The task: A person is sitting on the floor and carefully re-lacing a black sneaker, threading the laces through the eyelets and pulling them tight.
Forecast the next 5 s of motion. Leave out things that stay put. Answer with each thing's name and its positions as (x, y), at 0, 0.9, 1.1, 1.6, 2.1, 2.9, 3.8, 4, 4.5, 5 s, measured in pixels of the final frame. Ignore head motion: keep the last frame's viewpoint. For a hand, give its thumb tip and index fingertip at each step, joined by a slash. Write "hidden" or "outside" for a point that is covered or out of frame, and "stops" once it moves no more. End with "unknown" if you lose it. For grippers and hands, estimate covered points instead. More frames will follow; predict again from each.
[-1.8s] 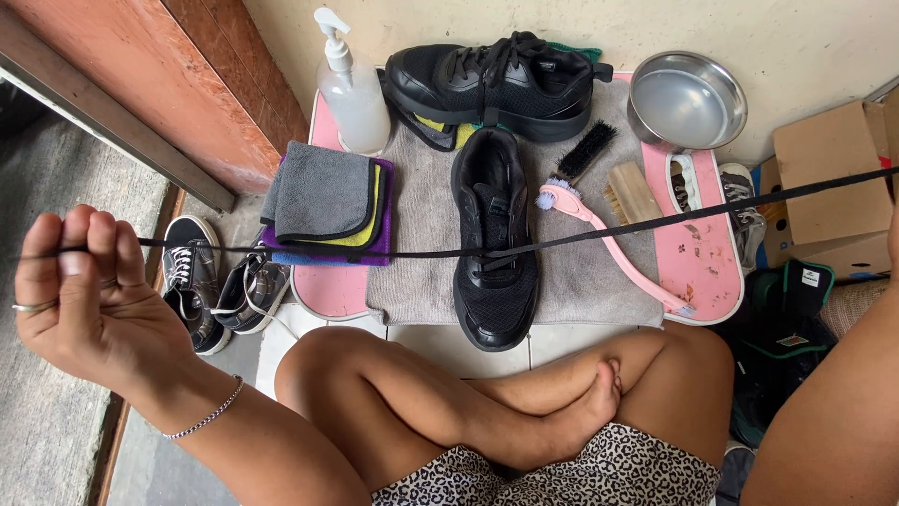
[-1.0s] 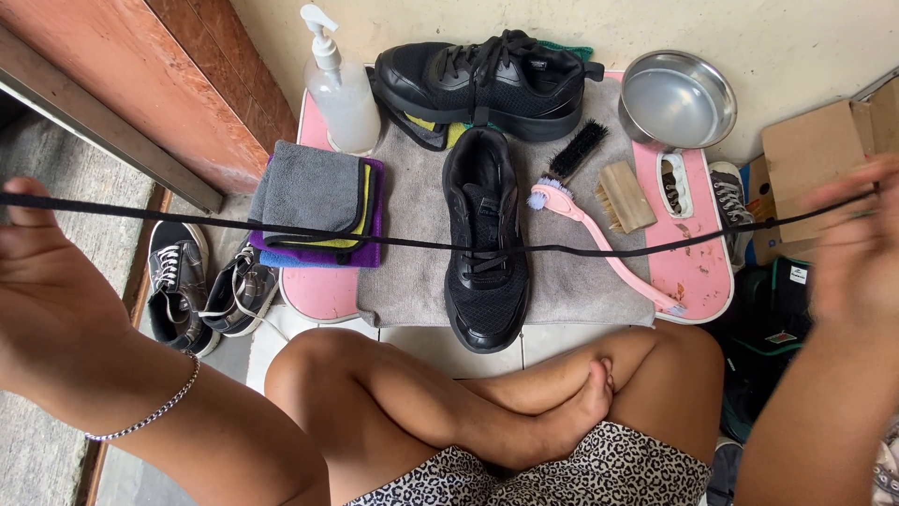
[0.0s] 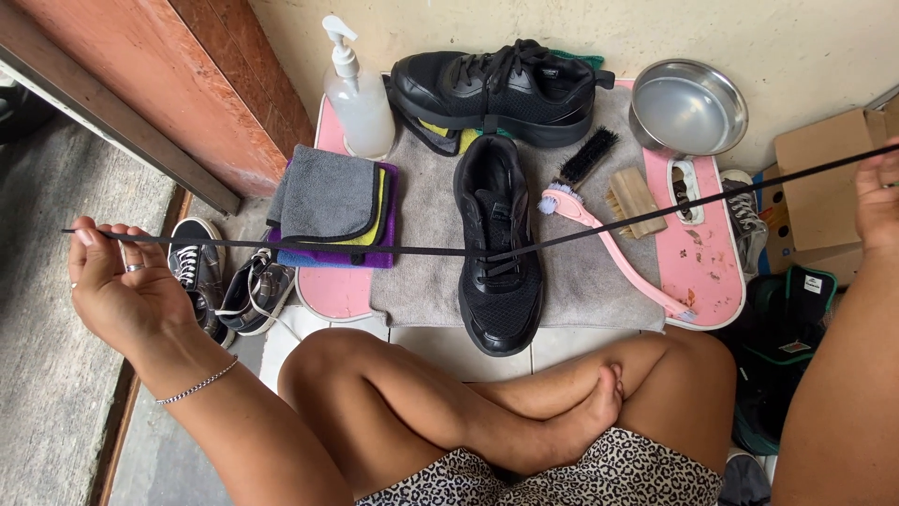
black shoelace: (499, 254) (499, 262) (500, 261) (520, 262) (524, 263) (519, 265) (485, 266) stops
left hand: (86, 234)/(77, 219) (215, 213)/(217, 198) (431, 246)/(429, 236) (513, 275)/(516, 275) (521, 282)/(522, 281) (520, 288)/(519, 285) (469, 268)/(474, 260) (467, 268)/(472, 262) (479, 269)/(476, 250) (476, 255)/(486, 210)
right hand: outside (805, 163)/(819, 150) (593, 244)/(590, 231) (544, 252)/(539, 252) (542, 257)/(538, 259) (531, 253)/(542, 214) (497, 252)/(485, 247) (496, 253)/(484, 247) (496, 251)/(481, 248) (488, 248)/(487, 250)

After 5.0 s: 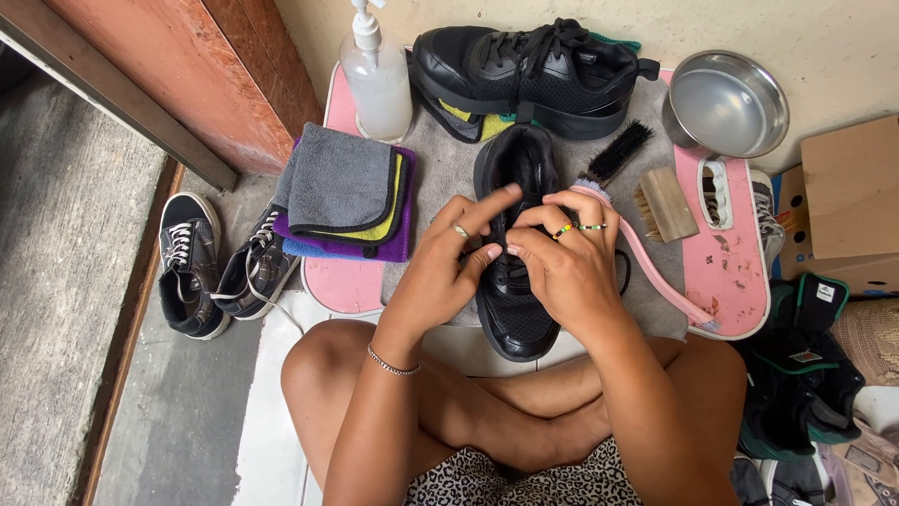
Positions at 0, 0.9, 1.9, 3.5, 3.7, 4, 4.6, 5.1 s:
black sneaker: (511, 236) (523, 250) (534, 254) (542, 249) (545, 258) (533, 258) stops
black shoelace: (510, 260) (522, 254) (533, 251) hidden (572, 192) (504, 221) (508, 192) (486, 226)
left hand: (498, 247)/(512, 199) (510, 238)/(511, 251) (533, 236)/(526, 245) (567, 266)/(562, 226) (557, 247)/(551, 250) (539, 224)/(539, 241) (548, 193)/(558, 211) (516, 237)/(492, 240)
right hand: (510, 239)/(508, 241) (538, 228)/(539, 210) (538, 214)/(534, 216) unknown

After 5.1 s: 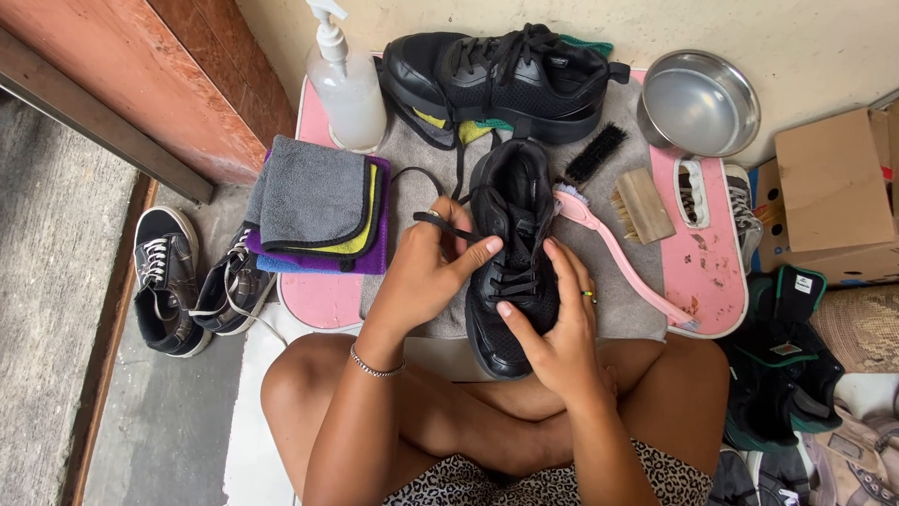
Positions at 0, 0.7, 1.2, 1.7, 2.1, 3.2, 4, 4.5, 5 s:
black sneaker: (511, 259) (514, 254) (514, 252) (524, 251) (529, 249) (533, 259) (534, 257) (530, 261) (524, 264)
black shoelace: (464, 233) (514, 268) (510, 267) (524, 261) (532, 264) (540, 276) (540, 272) (534, 274) (526, 277)
left hand: (494, 244)/(470, 247) (511, 271)/(522, 252) (490, 261)/(506, 265) (511, 263)/(519, 265) (517, 253)/(533, 251) (532, 257)/(534, 259) (532, 254)/(533, 260) (533, 250)/(528, 269) (526, 253)/(522, 268)
right hand: (500, 307)/(543, 243) (538, 263)/(533, 268) (527, 273)/(527, 266) (575, 261)/(582, 252) (533, 271)/(553, 261) (547, 276)/(575, 270) (549, 265)/(577, 275) (539, 269)/(563, 273) (536, 271)/(550, 241)

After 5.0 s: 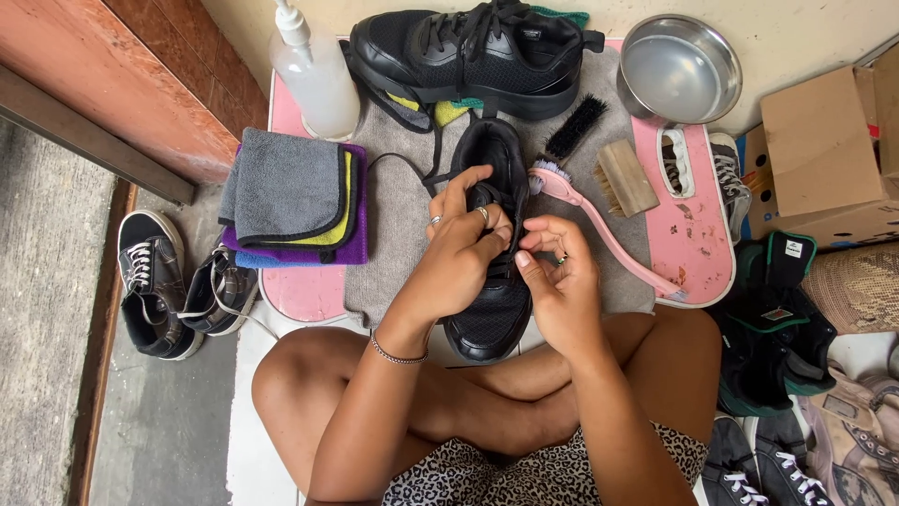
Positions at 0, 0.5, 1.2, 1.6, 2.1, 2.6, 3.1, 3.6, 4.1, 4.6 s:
black sneaker: (503, 246) (489, 243) (486, 246) (484, 245) (483, 246) (484, 245) (499, 239) (498, 242) (495, 255) (499, 254)
black shoelace: (506, 259) (490, 246) (488, 241) (485, 232) (487, 211) (485, 203) (509, 191) (539, 173) (610, 176) (594, 172)
left hand: (504, 235)/(502, 250) (472, 228)/(493, 194) (468, 217)/(486, 186) (471, 220)/(482, 201) (472, 224)/(478, 206) (479, 228)/(485, 199) (499, 296)/(505, 195) (515, 282)/(500, 194) (519, 304)/(506, 193) (523, 313)/(510, 195)
right hand: (519, 252)/(531, 221) (512, 244)/(506, 211) (503, 231)/(511, 229) (487, 231)/(487, 224) (496, 235)/(494, 229) (488, 222)/(490, 224) (531, 196)/(518, 221) (594, 169)/(566, 194) (744, 86)/(700, 119) (702, 76)/(670, 108)

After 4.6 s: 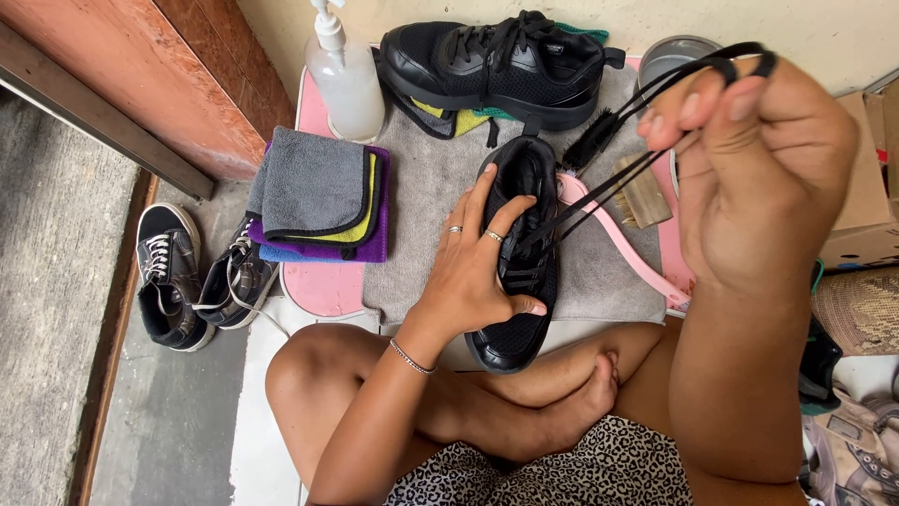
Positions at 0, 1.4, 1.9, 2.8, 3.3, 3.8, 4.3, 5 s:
black sneaker: (518, 254) (513, 250) (513, 250) (513, 250) (513, 250) (513, 250) (513, 250) (533, 265)
black shoelace: (618, 176) (600, 190) (518, 247) (514, 250) (481, 239) (514, 432) (602, 352) (598, 314)
left hand: (536, 318)/(529, 201) (498, 198)/(503, 186) (312, 162)/(334, 145) (222, 189)/(212, 162) (206, 187)/(215, 161) (568, 407)/(604, 385) (571, 328)/(610, 288) (550, 226)/(541, 221)
right hand: (725, 89)/(693, 118) (787, 103)/(771, 94) (793, 144)/(777, 139) (878, 179)/(861, 169) (566, 455)/(558, 450) (531, 429)/(528, 391) (820, 436)/(796, 429) (783, 385)/(767, 356)

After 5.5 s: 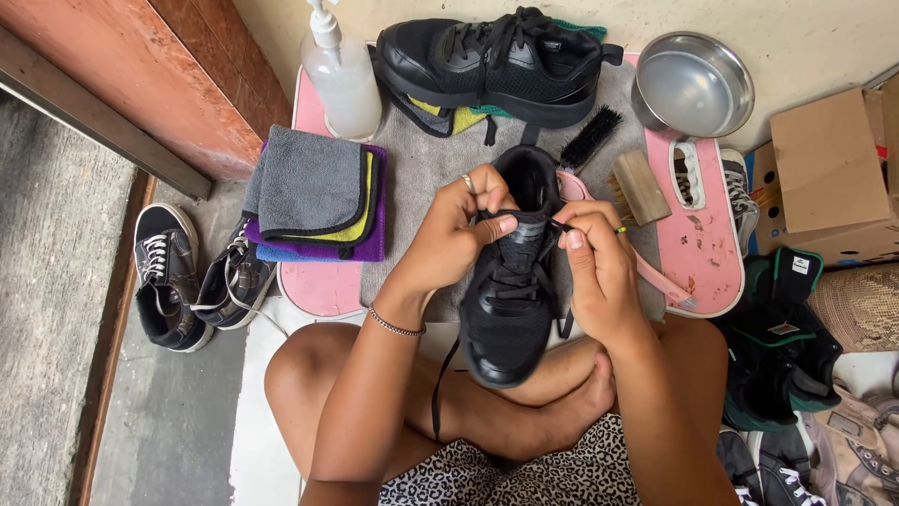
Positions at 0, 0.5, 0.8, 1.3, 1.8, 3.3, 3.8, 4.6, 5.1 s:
black shoelace: (545, 267) (551, 301) (536, 290) (525, 281) (527, 283) (495, 289) (478, 265) (456, 231) (430, 235)
left hand: (513, 223)/(497, 214) (515, 228)/(506, 210) (515, 228)/(505, 211) (516, 231)/(501, 213) (521, 233)/(501, 212) (523, 230)/(502, 212) (529, 233)/(523, 220) (401, 199)/(415, 198) (272, 169)/(226, 143)
right hand: (572, 231)/(563, 254) (686, 266)/(668, 259) (586, 285)/(573, 278) (553, 270)/(540, 277) (553, 272)/(539, 280) (476, 351)/(462, 355) unknown

